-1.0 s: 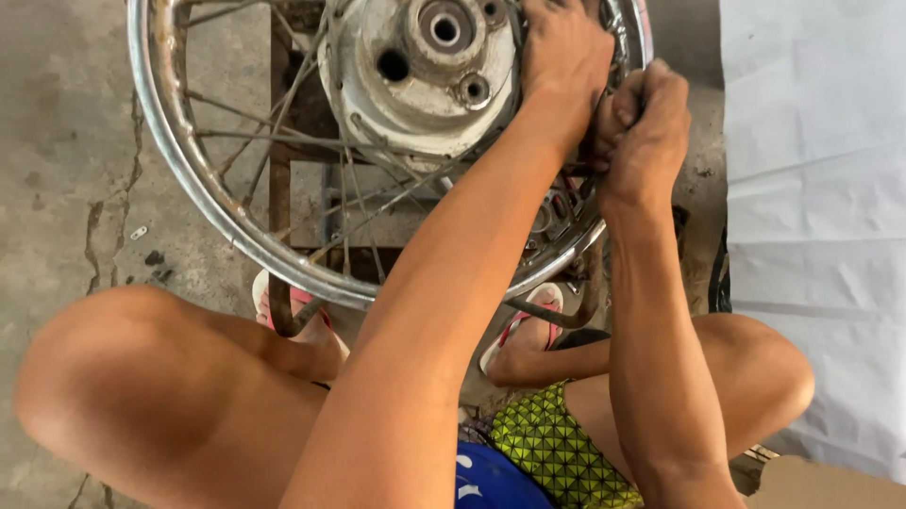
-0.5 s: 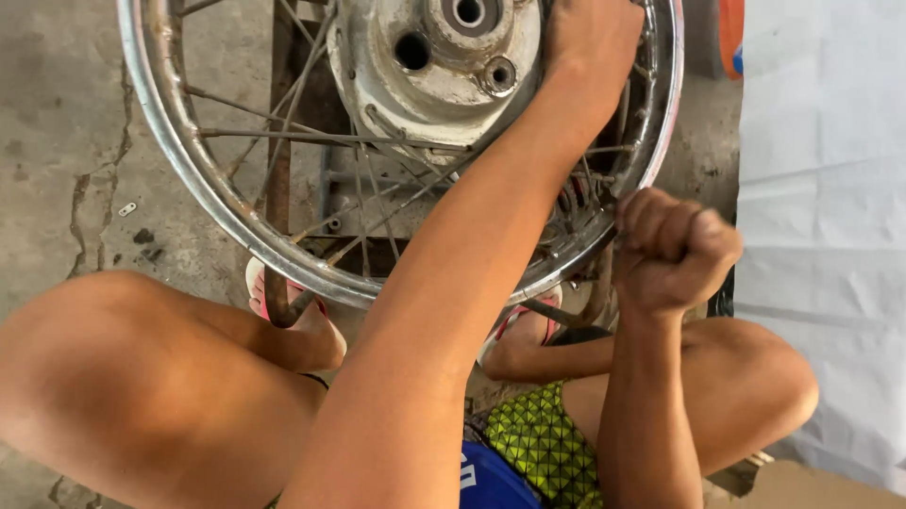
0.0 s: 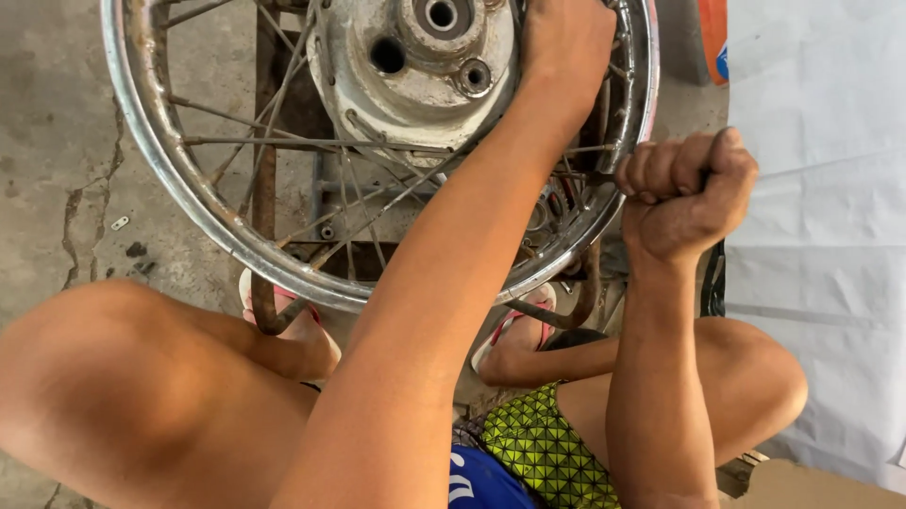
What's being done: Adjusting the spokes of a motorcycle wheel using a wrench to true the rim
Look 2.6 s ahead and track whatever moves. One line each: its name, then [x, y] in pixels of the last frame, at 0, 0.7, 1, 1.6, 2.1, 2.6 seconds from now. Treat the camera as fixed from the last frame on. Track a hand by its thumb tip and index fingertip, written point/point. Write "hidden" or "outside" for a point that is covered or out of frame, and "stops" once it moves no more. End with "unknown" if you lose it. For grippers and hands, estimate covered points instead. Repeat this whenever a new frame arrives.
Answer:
small dark metal spoke wrench: [603, 178] [591, 179] [585, 198] [578, 225] [663, 167] [615, 158]
left hand: [576, 21]/[574, 39] [580, 29]/[571, 37] [571, 44]/[564, 51] [603, 38]/outside [583, 13]/outside [594, 19]/[571, 3]
right hand: [730, 143]/[705, 189] [626, 204]/[627, 247] [633, 202]/[598, 239] [586, 249]/[568, 266] [836, 151]/[755, 221] [732, 50]/[696, 109]

